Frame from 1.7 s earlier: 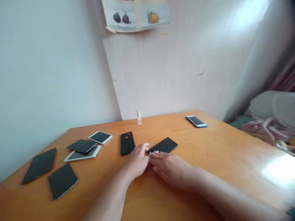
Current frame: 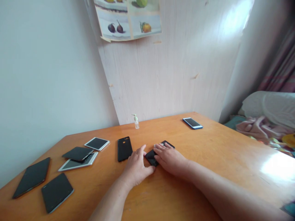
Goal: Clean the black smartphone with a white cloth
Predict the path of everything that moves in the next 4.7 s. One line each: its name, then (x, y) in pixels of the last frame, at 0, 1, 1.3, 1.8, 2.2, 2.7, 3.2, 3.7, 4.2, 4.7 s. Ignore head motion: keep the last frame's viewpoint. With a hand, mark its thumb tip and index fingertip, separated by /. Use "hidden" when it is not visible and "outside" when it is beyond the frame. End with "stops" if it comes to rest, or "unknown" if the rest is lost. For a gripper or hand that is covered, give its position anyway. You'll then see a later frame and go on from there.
small white cloth: (159, 145) (163, 143) (164, 142) (166, 143) (159, 151) (158, 157) (163, 148) (165, 144) (168, 141) (167, 137)
left hand: (152, 167)/(145, 146) (150, 167)/(144, 144) (152, 167)/(143, 144) (151, 168)/(144, 145) (145, 164)/(145, 148) (144, 163)/(150, 154) (146, 160)/(150, 153) (155, 165)/(149, 151) (153, 166)/(148, 156) (150, 160)/(146, 144)
right hand: (156, 156)/(153, 151) (151, 163)/(145, 157) (162, 146)/(161, 145) (164, 153)/(163, 151) (160, 165)/(158, 160) (160, 171)/(157, 164) (163, 159)/(162, 157) (166, 153)/(164, 154) (171, 143)/(168, 142) (168, 139)/(167, 139)

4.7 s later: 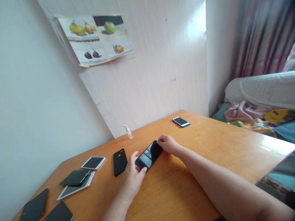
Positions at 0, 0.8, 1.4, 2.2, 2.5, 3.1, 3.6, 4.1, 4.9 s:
left hand: (144, 168)/(138, 153) (142, 164)/(143, 165) (143, 164)/(144, 166) stops
right hand: (159, 143)/(158, 144) (157, 140)/(155, 141) (152, 147)/(149, 150) (151, 148)/(148, 148) (148, 155)/(144, 158) (156, 142)/(154, 144) (160, 139)/(157, 141) (155, 144)/(153, 146) (156, 142)/(152, 143)

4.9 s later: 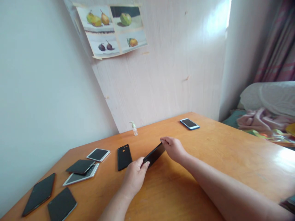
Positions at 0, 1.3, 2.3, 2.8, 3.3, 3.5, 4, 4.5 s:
left hand: (149, 163)/(149, 166) (150, 164)/(151, 164) (149, 164)/(150, 166) (150, 165)/(151, 167) (150, 164)/(151, 167) (150, 164)/(151, 167) (150, 164)/(152, 165) (146, 161)/(147, 158)
right hand: (162, 142)/(158, 142) (151, 159)/(145, 159) (152, 157)/(145, 155) (154, 155)/(148, 155) (158, 149)/(153, 150) (157, 150)/(152, 151) (152, 158)/(146, 158) (152, 156)/(147, 152)

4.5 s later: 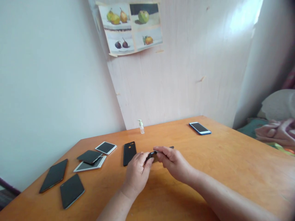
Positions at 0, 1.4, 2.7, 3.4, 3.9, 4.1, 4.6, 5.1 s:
black smartphone: (156, 153) (158, 153) (159, 154) (156, 153) (156, 155) (159, 154) (154, 157) (152, 160)
small white cloth: (155, 151) (156, 155) (159, 152) (162, 146) (163, 149) (155, 156) (162, 152) (164, 155)
left hand: (152, 160)/(153, 157) (153, 164)/(156, 162) (154, 164)/(157, 162) (153, 163)/(155, 158) (153, 163)/(156, 160) (153, 164)/(155, 164) (151, 162)/(154, 158) (144, 161)/(145, 157)
right hand: (159, 156)/(153, 152) (158, 164)/(149, 160) (159, 162)/(150, 155) (165, 152)/(158, 147) (161, 158)/(153, 152) (157, 164)/(150, 156) (162, 155)/(161, 156) (163, 152)/(163, 155)

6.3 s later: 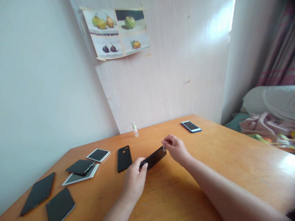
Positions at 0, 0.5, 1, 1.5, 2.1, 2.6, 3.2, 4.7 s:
black smartphone: (153, 158) (153, 158) (154, 157) (154, 159) (161, 154) (161, 153) (154, 161) (157, 158)
small white cloth: (164, 148) (164, 145) (164, 144) (159, 150) hidden hidden (159, 156) (165, 147)
left hand: (147, 165)/(148, 164) (146, 165)/(147, 169) (148, 166)/(147, 172) (149, 167)/(150, 171) (149, 168)/(152, 172) stops
right hand: (163, 141)/(164, 144) (164, 142)/(163, 146) (164, 143)/(163, 146) (161, 149)/(158, 150) (152, 162)/(150, 166) (153, 161)/(151, 166) (160, 150)/(159, 154) (165, 143)/(165, 147)

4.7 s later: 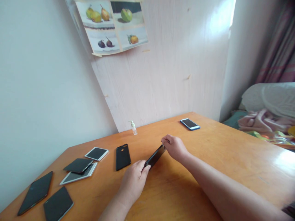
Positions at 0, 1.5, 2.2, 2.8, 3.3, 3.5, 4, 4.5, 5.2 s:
small white cloth: (164, 145) (155, 156) (165, 145) (165, 145) (164, 145) (151, 164) (164, 144) (157, 142) hidden
left hand: (149, 166)/(150, 171) (148, 165)/(148, 171) (149, 166)/(149, 172) (149, 166)/(149, 172) (148, 165)/(150, 171) (148, 166)/(150, 172) (147, 165)/(145, 173) (145, 162)/(140, 172) (146, 162)/(147, 158)
right hand: (164, 141)/(163, 145) (155, 150)/(154, 155) (164, 139)/(165, 145) (165, 140)/(166, 146) (164, 141)/(166, 148) (151, 157)/(152, 164) (167, 140)/(167, 145) (160, 143)/(159, 144) (157, 151)/(156, 151)

